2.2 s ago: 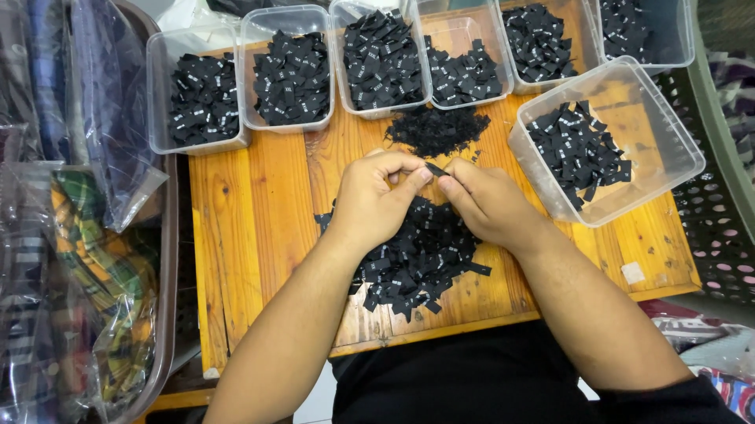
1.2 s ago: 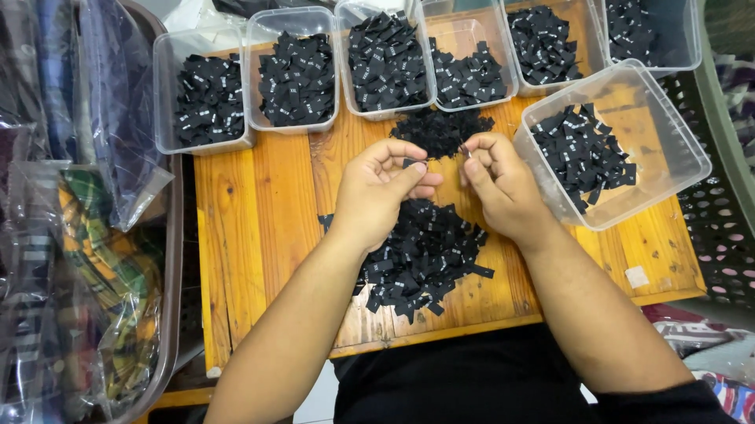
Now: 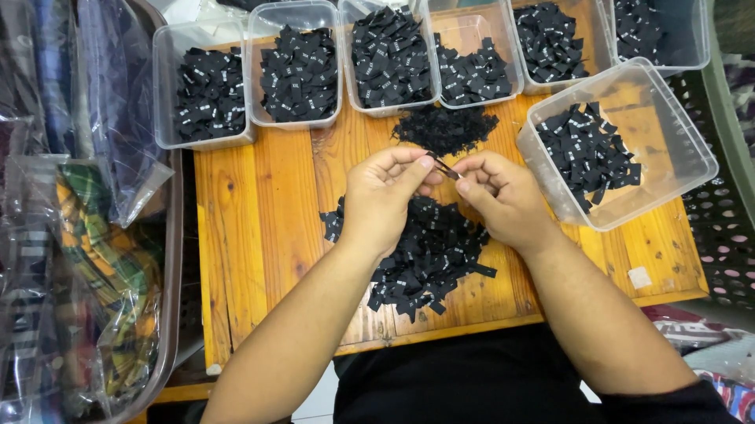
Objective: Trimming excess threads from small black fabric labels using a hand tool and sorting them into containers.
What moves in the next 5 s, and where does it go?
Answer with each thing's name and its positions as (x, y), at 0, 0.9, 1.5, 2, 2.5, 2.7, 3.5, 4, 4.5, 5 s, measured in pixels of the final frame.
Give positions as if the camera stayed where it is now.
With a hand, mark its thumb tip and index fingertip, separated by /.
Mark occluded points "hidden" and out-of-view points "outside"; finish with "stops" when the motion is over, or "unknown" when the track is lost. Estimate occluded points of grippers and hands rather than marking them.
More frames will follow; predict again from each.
thread snips: (451, 173) (454, 173) (460, 174) (459, 174) (449, 170) (451, 166) (467, 145) (431, 153) (395, 161) (497, 144)
small black fabric label: (429, 155) (434, 159) (434, 158) (432, 157) (428, 158) (430, 156) (428, 162) (470, 165) hidden hidden
left hand: (430, 159)/(430, 152) (435, 162)/(435, 159) (434, 162)/(434, 159) (432, 162)/(434, 157) (425, 162)/(428, 159) (427, 160)/(429, 156) (414, 164)/(431, 149) (466, 170)/(471, 157) (504, 159)/(526, 120) (383, 141)/(391, 130)
right hand: (462, 181)/(454, 171) (460, 179)/(453, 168) (461, 175)/(458, 168) (461, 174)/(462, 170) (453, 170)/(456, 170) (455, 166)/(457, 170) (472, 149)/(473, 142) (426, 173)/(434, 146) (416, 169)/(419, 146) (495, 147)/(493, 134)

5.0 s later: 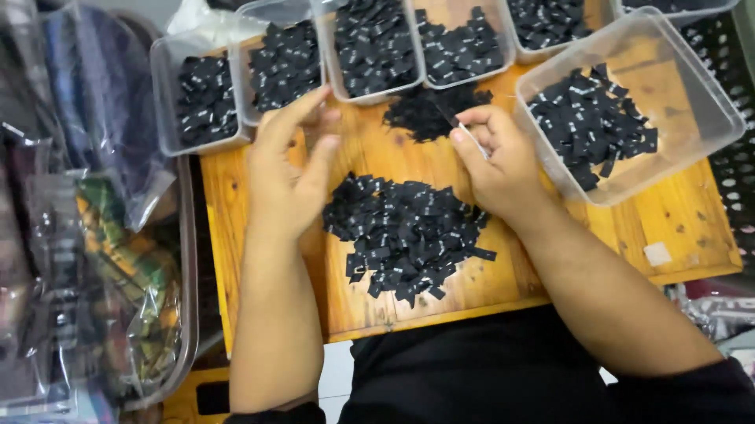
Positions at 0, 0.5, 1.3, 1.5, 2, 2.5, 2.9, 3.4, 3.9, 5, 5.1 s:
thread snips: (462, 128) (443, 142) (445, 151) (444, 160) (432, 149) (435, 150) (443, 151) (446, 149) (448, 143) (467, 129) (467, 127)
small black fabric label: hidden hidden hidden hidden hidden hidden (398, 191) (404, 157) (420, 158) (426, 149) (426, 145)
left hand: (334, 138)/(339, 126) (380, 206)/(392, 189) (384, 167)/(383, 143) (399, 159)/(394, 141) (381, 161)/(399, 139) (394, 199)/(398, 188) (392, 193)/(397, 186) (397, 166)/(393, 139) (414, 165)/(412, 140) (416, 161)/(416, 149) (408, 151)/(411, 151)
right hand: (460, 132)/(458, 118) (438, 149)/(439, 133) (438, 160)/(433, 141) (417, 173)/(416, 153) (430, 156)/(431, 145) (426, 156)/(431, 143) (425, 168)/(431, 145) (431, 158)/(428, 147) (423, 153)/(425, 151) (436, 140)/(439, 140) (438, 139)/(440, 139)

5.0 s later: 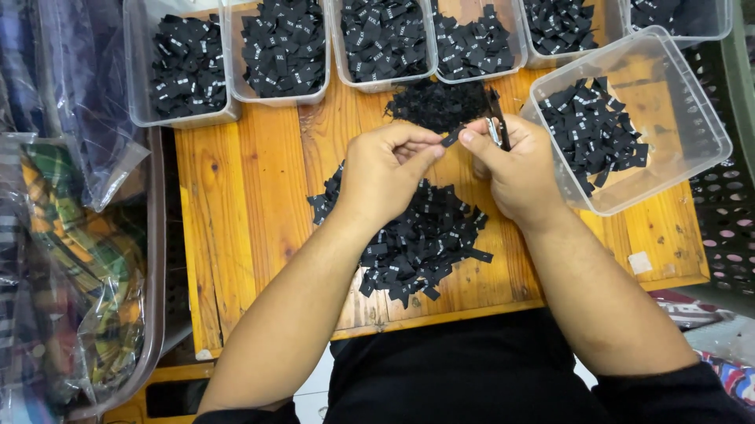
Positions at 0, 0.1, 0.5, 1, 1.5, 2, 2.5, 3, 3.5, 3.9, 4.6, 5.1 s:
thread snips: (495, 121) (496, 119) (496, 117) (468, 116) (456, 146) (452, 147) (452, 141) (453, 146) (453, 146) (452, 146) (452, 146) (455, 139)
small black fabric label: (451, 138) (451, 134) (454, 133) (439, 127) (421, 126) (418, 120) (424, 124) stops
left hand: (440, 150)/(441, 137) (433, 138)/(436, 139) (442, 154)/(447, 124) (436, 138)/(439, 123) (415, 134)/(424, 124) (413, 128)/(418, 118) (419, 129)/(423, 121) (424, 135)/(426, 126) (427, 135)/(431, 131) (424, 134)/(429, 129) (421, 133)/(427, 132) (419, 136)/(424, 124)
right hand: (460, 130)/(463, 130) (463, 129)/(465, 129) (465, 128)/(468, 132) (471, 128)/(458, 127) (463, 150)/(456, 136) (460, 153)/(454, 140) (463, 150)/(455, 139) (460, 158)/(454, 145) (463, 156)/(455, 145) (462, 154)/(455, 145) (458, 151)/(450, 145) (466, 144)/(455, 141)

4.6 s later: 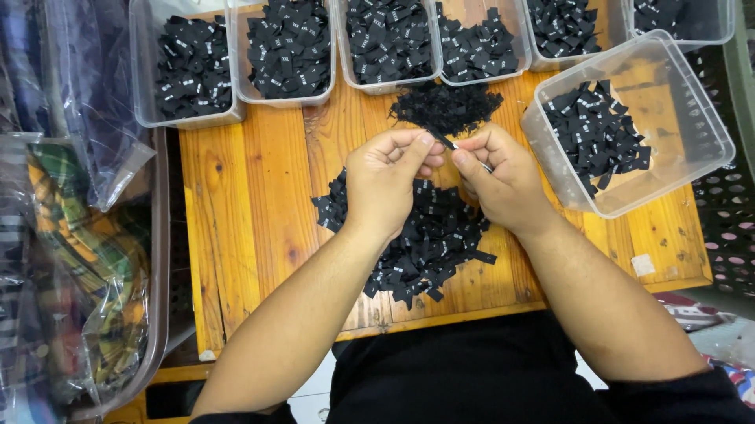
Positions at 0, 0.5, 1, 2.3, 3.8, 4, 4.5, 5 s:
thread snips: (457, 148) (460, 142) (454, 145) (469, 138) (477, 136) (485, 130) (483, 141) (481, 134)
small black fabric label: (432, 132) (429, 132) (433, 133) hidden (446, 141) (454, 131) (440, 140) (431, 148)
left hand: (427, 136)/(433, 134) (424, 139)/(430, 127) (426, 137)/(431, 129) (437, 166)/(437, 164) (435, 146)/(433, 123) (428, 138)/(430, 126) (441, 146)/(435, 137) (428, 145)/(431, 132)
right hand: (463, 154)/(454, 148) (471, 147)/(460, 143) (467, 154)/(457, 149) (460, 147)/(473, 132) (459, 143)/(460, 141) (469, 137)/(469, 133) (473, 138)/(465, 137) (501, 137)/(473, 141)

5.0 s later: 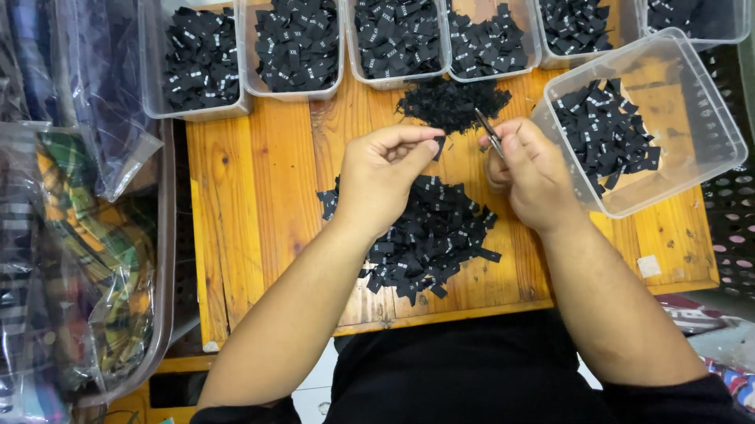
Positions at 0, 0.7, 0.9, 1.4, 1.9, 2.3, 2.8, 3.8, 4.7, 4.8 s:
thread snips: (490, 132) (467, 147) (463, 150) (461, 153) (460, 152) (462, 154) (467, 157) stops
right hand: (510, 135)/(481, 138) (478, 154)/(467, 150) (474, 154)/(460, 158) (471, 157)/(460, 162) (472, 158)/(461, 165) (471, 158)/(462, 166) stops

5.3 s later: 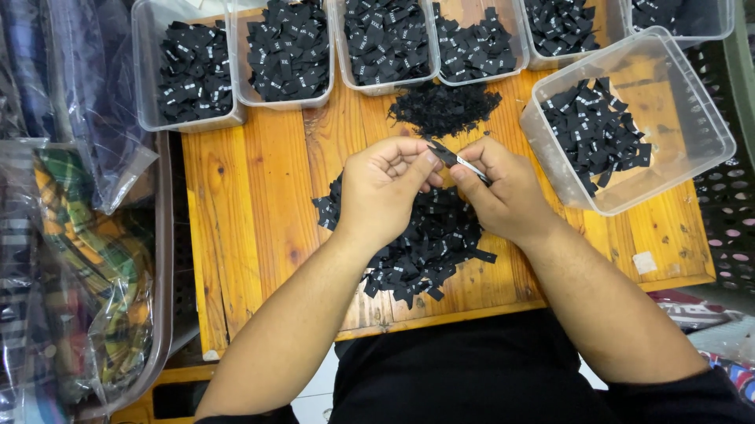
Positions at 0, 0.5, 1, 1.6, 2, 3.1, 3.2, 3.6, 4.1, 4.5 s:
thread snips: (458, 160) (464, 140) (468, 138) (490, 143) (480, 149) (479, 142) (479, 142) (499, 157) (668, 125) (688, 125)
small black fabric label: (431, 146) (428, 141) (432, 145) (436, 150) (445, 155) (447, 147) (446, 149) (468, 151) hidden hidden
left hand: (431, 152)/(436, 148) (423, 146)/(427, 133) (432, 177)/(460, 145) (430, 160)/(423, 98) (441, 163)/(435, 104) (419, 132)/(429, 137) (422, 132)/(433, 138) (420, 170)/(434, 161) (419, 175)/(438, 170) (409, 161)/(427, 158)
right hand: (456, 163)/(454, 167) (474, 142)/(463, 148) (456, 147)/(468, 135) (461, 148)/(464, 134) (454, 151)/(452, 144) (459, 144)/(456, 142) (461, 143)/(457, 142) (478, 158)/(488, 154) (642, 136)/(637, 148) (656, 125)/(661, 86)

